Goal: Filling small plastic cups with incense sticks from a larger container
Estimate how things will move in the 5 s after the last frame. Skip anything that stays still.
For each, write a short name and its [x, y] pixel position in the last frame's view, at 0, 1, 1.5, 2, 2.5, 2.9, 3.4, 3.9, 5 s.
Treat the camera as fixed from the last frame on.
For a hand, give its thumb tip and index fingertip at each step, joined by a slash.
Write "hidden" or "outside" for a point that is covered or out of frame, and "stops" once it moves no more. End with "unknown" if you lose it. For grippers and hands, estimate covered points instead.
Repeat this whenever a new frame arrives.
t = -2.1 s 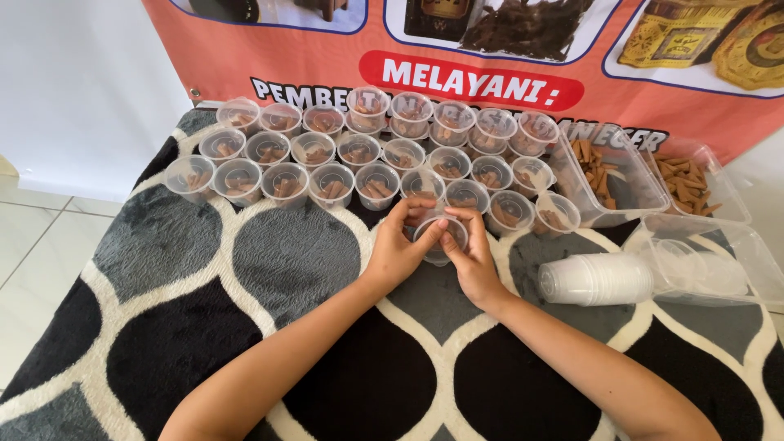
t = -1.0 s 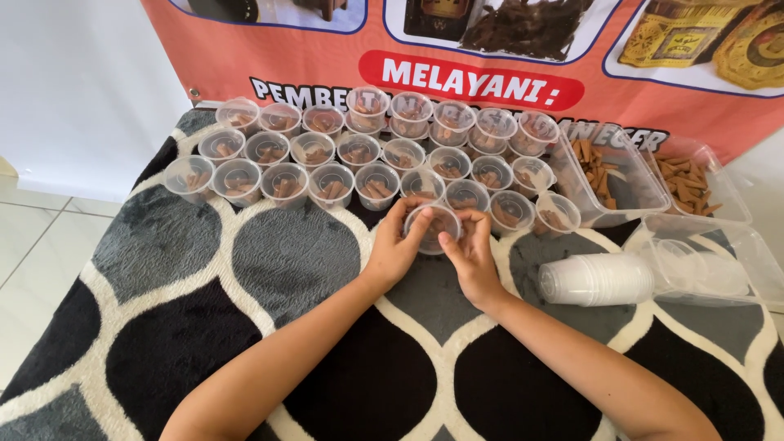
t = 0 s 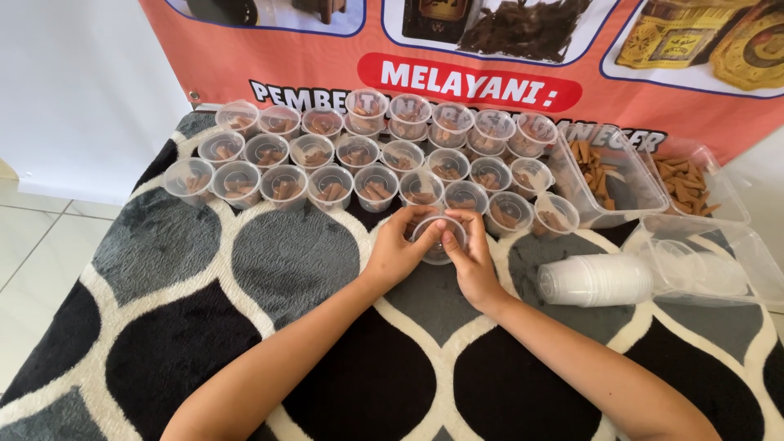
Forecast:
lidded plastic cup of incense cones: [439, 239] [431, 229] [435, 236] [438, 237] [462, 220] [435, 230] stops
left hand: [447, 224]/[437, 211] [434, 215]/[432, 194] [442, 223]/[440, 204] [444, 224]/[442, 207] [452, 229]/[435, 201] [429, 214]/[425, 200] [442, 223]/[433, 206] [443, 221]/[430, 204] [435, 220]/[429, 199]
right hand: [444, 230]/[447, 209] [435, 234]/[446, 211] [440, 232]/[436, 210] [445, 230]/[442, 212] [471, 223]/[483, 194] [439, 232]/[445, 207] [440, 230]/[444, 207] [441, 231]/[442, 210] [441, 227]/[435, 214]

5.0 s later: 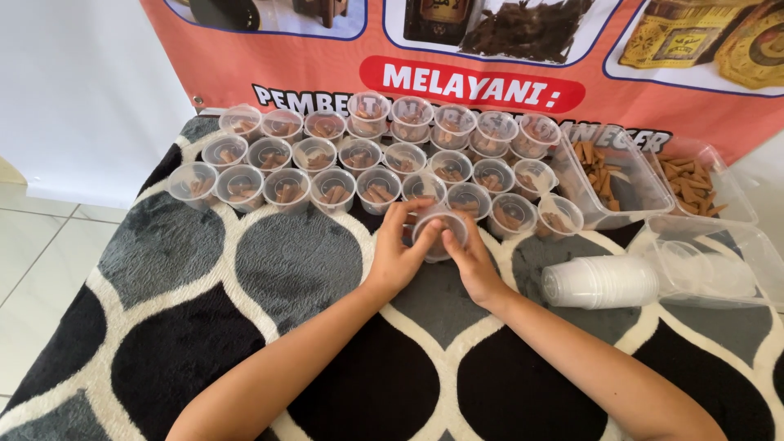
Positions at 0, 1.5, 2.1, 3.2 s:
lidded plastic cup of incense cones: [439, 235] [422, 232] [342, 150] [325, 111]
left hand: [438, 223]/[431, 201] [431, 267]/[411, 211] [360, 175]/[323, 133] [340, 129]/[306, 106]
right hand: [444, 229]/[438, 217] [450, 231]/[424, 244] [435, 238]/[414, 246] [430, 239]/[411, 250]

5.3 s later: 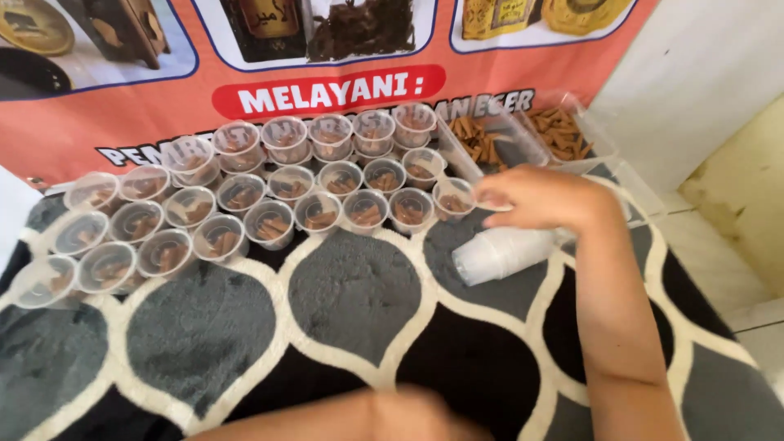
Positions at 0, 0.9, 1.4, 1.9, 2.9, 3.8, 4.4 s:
open clear plastic cup: [472, 263] [470, 263] [464, 263] [439, 270] [357, 275] stops
left hand: outside [466, 288]/[470, 247] [462, 285]/[465, 246] [441, 298]/[428, 250] [364, 304]/[343, 255] stops
right hand: [487, 226]/[476, 207] [493, 251]/[478, 236] [489, 248]/[470, 239] [498, 241]/[467, 233] [488, 153]/[482, 150] [491, 185]/[465, 156] [493, 183]/[476, 165]

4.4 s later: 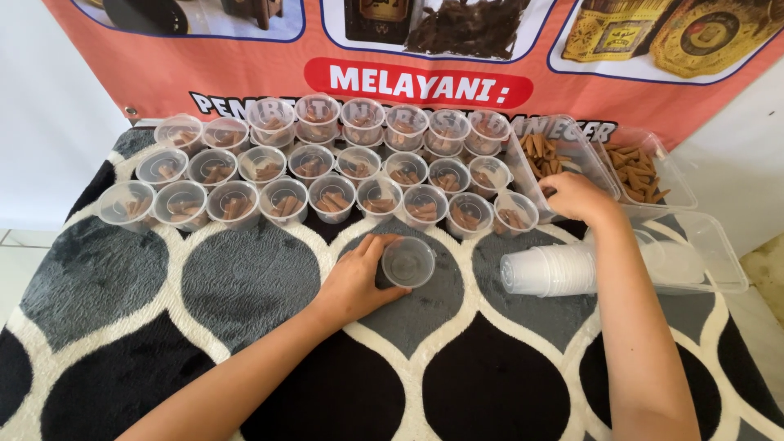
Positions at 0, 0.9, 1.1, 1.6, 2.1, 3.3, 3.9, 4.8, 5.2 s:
brown incense cone: hidden [542, 177] [545, 172] [427, 235] [407, 261] stops
right hand: [557, 205]/[540, 184] [538, 185]/[536, 182] [545, 166]/[548, 164] [448, 243]/[433, 239] [413, 272]/[416, 274] [583, 175]/[570, 173] [564, 181]/[563, 188] [553, 182]/[569, 211] [556, 173]/[574, 205]

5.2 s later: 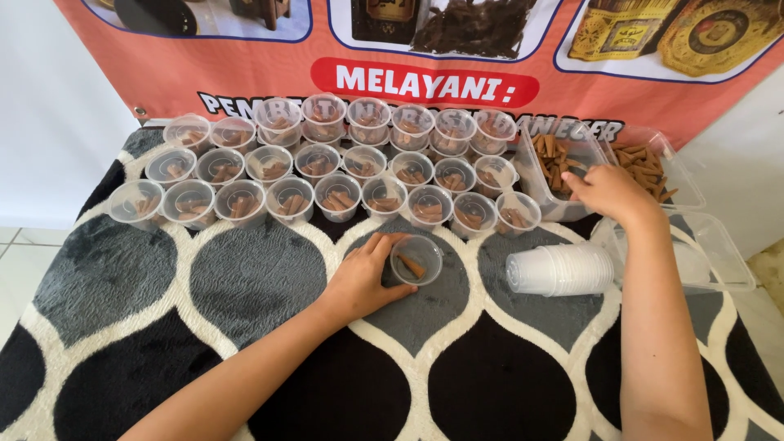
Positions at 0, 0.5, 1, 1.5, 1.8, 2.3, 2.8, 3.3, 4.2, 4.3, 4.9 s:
brown incense cone: [570, 185] [565, 179] [515, 187] [421, 248] [419, 252] [412, 258] stops
right hand: [563, 173]/[581, 205] [559, 169]/[568, 201] [518, 185]/[516, 190] [427, 263]/[427, 262] [422, 269]/[428, 268] [434, 263]/[425, 269] [430, 266]/[415, 271] [584, 185]/[555, 148] [553, 167]/[561, 191] stops

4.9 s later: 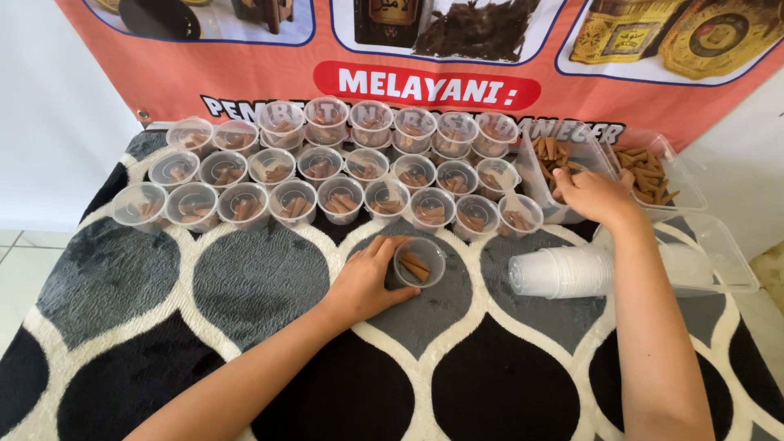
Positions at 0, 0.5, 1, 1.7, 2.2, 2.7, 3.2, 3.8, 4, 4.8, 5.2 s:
brown incense cone: [559, 190] [524, 183] [422, 265] [415, 262] stops
brown incense cone: hidden hidden hidden hidden hidden hidden hidden hidden [566, 193] [510, 204] [427, 262]
right hand: [555, 167]/[562, 199] [520, 171]/[523, 194] [414, 271]/[427, 276] [408, 277]/[426, 284] [438, 254]/[428, 247] [576, 169]/[576, 171] [566, 169]/[565, 200] [566, 172]/[571, 206] [562, 167]/[560, 207] [512, 216]/[502, 206] [438, 269]/[422, 266]

